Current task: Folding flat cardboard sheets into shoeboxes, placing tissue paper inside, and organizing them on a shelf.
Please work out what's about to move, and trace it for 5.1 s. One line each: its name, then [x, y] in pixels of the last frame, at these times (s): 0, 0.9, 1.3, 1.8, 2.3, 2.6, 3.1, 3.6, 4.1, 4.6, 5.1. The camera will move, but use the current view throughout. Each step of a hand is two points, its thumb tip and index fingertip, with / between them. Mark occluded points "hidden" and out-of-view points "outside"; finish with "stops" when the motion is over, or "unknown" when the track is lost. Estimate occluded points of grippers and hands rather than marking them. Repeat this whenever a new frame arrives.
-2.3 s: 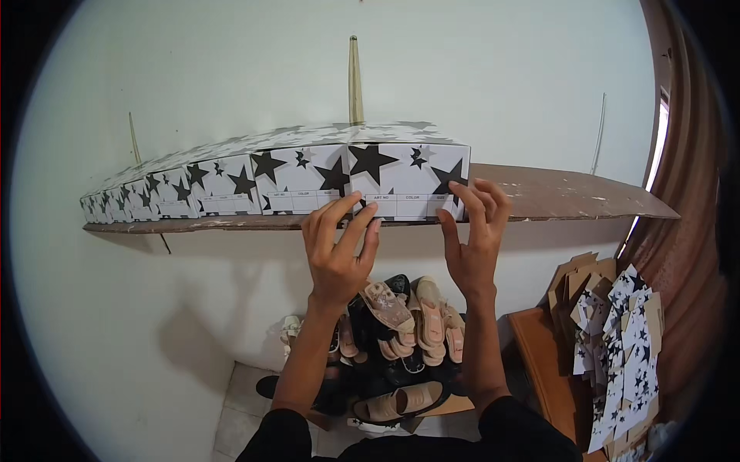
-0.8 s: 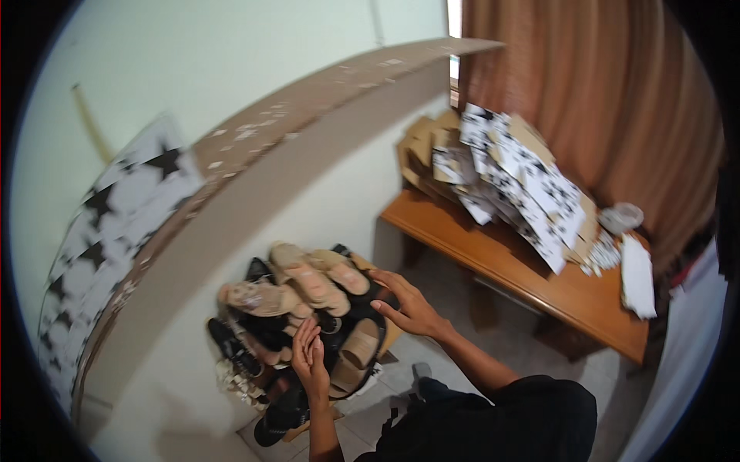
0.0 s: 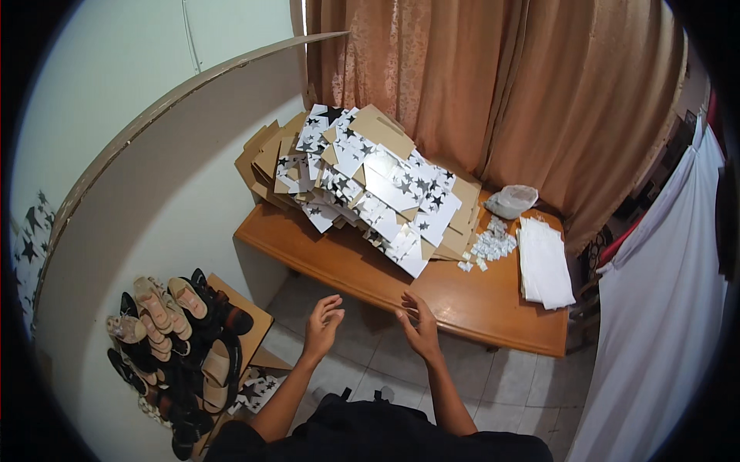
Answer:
star-patterned foldable cardboard shoebox: [379, 164] [379, 164] [375, 164] [376, 158] [383, 144] [410, 146] [492, 179] [545, 241] [539, 250] [539, 266] [526, 271]
left hand: [340, 312]/[336, 298] [364, 215]/[360, 206] [366, 207]/[360, 201] [372, 192]/[363, 185] [397, 168]/[389, 167] [403, 174]/[406, 167] [471, 242]/[475, 208] [527, 306]/[522, 257] [531, 299]/[525, 271] [500, 271]/[505, 251] [485, 285]/[486, 273]
right hand: [398, 312]/[406, 293] [405, 222]/[413, 213] [408, 217]/[416, 210] [389, 227]/[412, 207] [417, 201]/[417, 182] [403, 204]/[431, 185] [446, 249]/[483, 219] [521, 312]/[536, 287] [529, 314]/[539, 292] [566, 288]/[561, 284] [559, 274]/[552, 278]

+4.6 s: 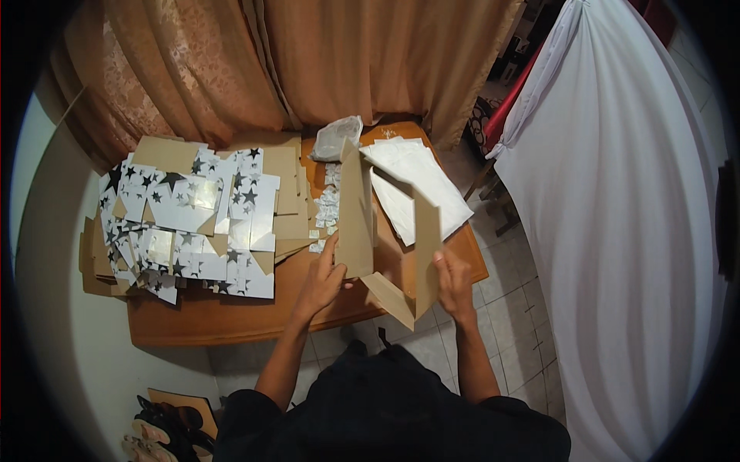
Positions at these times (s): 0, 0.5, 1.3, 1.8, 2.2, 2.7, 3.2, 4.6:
star-patterned foldable cardboard shoebox: [388, 237] [378, 244] [371, 252] [373, 253] [372, 257] [371, 257] [372, 253] [366, 256]
left hand: [340, 266]/[338, 232] [335, 285]/[332, 264] [352, 295]/[338, 277] [382, 310]/[348, 260] [388, 310]/[353, 262] [386, 312]/[361, 263] [381, 294]/[367, 264] [372, 301]/[371, 277]
right hand: [439, 254]/[431, 245] [423, 234]/[418, 236] [393, 251]/[395, 233] [378, 268]/[385, 234] [373, 264]/[362, 242] [374, 260]/[368, 209] [382, 276]/[388, 246] [383, 299]/[386, 294]

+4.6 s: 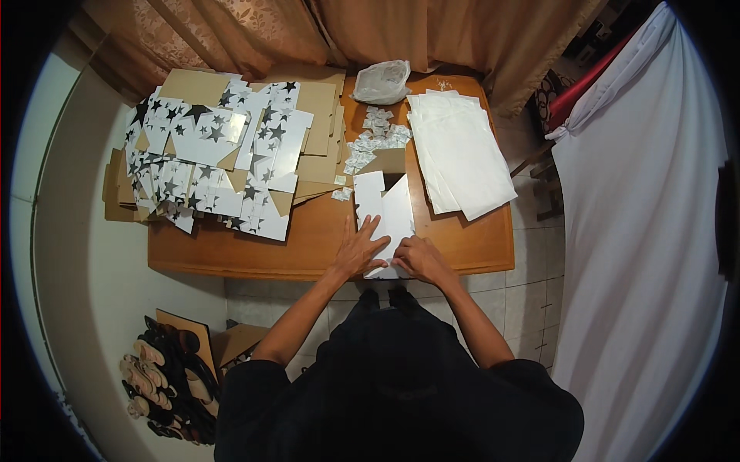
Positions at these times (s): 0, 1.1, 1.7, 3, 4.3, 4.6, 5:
star-patterned foldable cardboard shoebox: [384, 219] [385, 222] [387, 224] [385, 225] [377, 218] [362, 180] [362, 156]
left hand: [384, 264]/[389, 239] [383, 263]/[392, 238] [378, 236]/[384, 214] [376, 233]/[380, 213] [380, 224]/[338, 198] [367, 194]/[311, 188] [338, 194]/[337, 173]
right hand: [394, 267]/[399, 261] [397, 247]/[416, 221] [406, 218]/[418, 204] [397, 204]/[380, 201] [393, 231]/[407, 207] [376, 223]/[386, 183] [420, 186]/[453, 162]

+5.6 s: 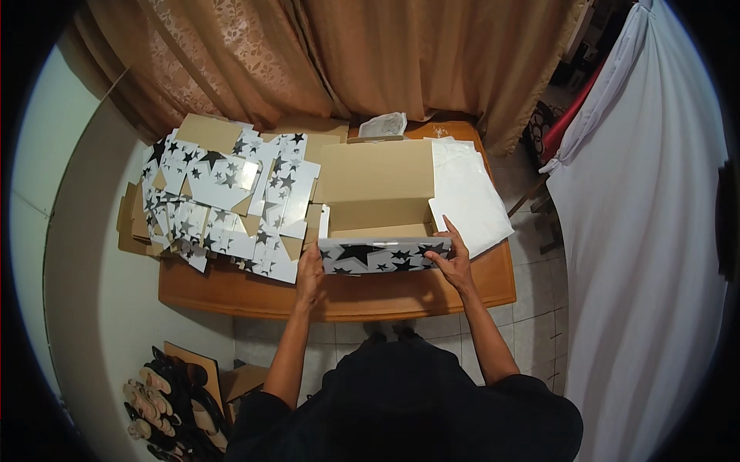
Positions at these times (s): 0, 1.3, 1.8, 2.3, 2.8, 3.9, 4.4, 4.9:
star-patterned foldable cardboard shoebox: [379, 219] [379, 260] [382, 258] [377, 261] [372, 264] [377, 258] stops
left hand: [306, 249]/[310, 237] [344, 294]/[334, 275] [329, 245]/[330, 244] [327, 267]/[328, 272] [330, 285]/[328, 284] [446, 238]/[441, 240] [436, 232]/[428, 234] [439, 233]/[428, 230]
right hand: [426, 255]/[434, 237] [419, 283]/[431, 262] [425, 233]/[429, 226] [426, 250]/[431, 249] [421, 263]/[426, 259] [493, 229]/[492, 226] [487, 218]/[488, 212] [487, 217]/[490, 209]

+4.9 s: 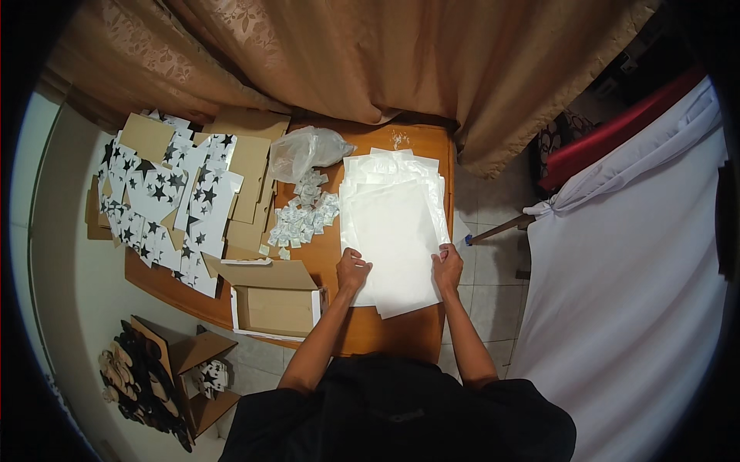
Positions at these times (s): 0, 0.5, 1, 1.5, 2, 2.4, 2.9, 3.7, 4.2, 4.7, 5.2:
white tissue paper sheet: [397, 246] [390, 235] [378, 291] [287, 334] [256, 347] [264, 328] [278, 307] [280, 310] [292, 309] stops
left hand: [371, 265]/[359, 259] [368, 258]/[359, 254] [328, 252]/[286, 198] [241, 303]/[243, 293] [215, 324]/[216, 319] [229, 312]/[231, 301] [244, 295]/[240, 293] [280, 315]/[275, 289] [286, 317]/[287, 283] [283, 304]/[290, 285] [283, 307]/[294, 287]
right hand: [434, 258]/[442, 249] [440, 241]/[441, 238] [435, 294]/[432, 291] [367, 311]/[377, 280] [325, 314]/[333, 299] [345, 299]/[352, 287] [354, 284]/[362, 271] [304, 311]/[302, 291] [319, 303]/[316, 282] [327, 299]/[322, 281] [327, 302]/[323, 283]

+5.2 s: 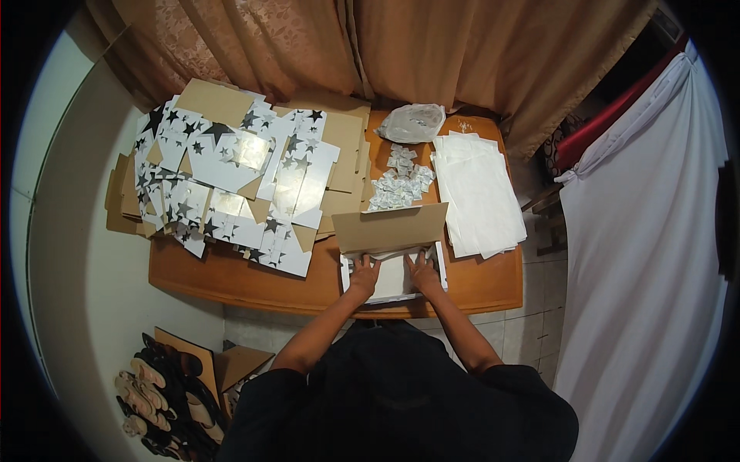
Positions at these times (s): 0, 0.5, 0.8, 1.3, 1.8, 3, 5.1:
star-patterned foldable cardboard shoebox: [392, 254] [392, 254] [387, 257] [368, 260] [361, 259] [351, 269] [362, 260]
white tissue paper sheet: [392, 277] [395, 278] [371, 280] stops
left hand: [366, 285]/[377, 262] [388, 280]/[383, 266] [344, 274]/[337, 271] [325, 282]/[318, 272] [320, 280]/[309, 269] [416, 200]/[410, 196] [320, 225]/[317, 210]
right hand: [414, 271]/[407, 254] [413, 270]/[413, 257] [447, 251]/[454, 244] [419, 262]/[424, 255] [414, 259]/[421, 252] [426, 195]/[427, 191] [389, 219]/[386, 200]

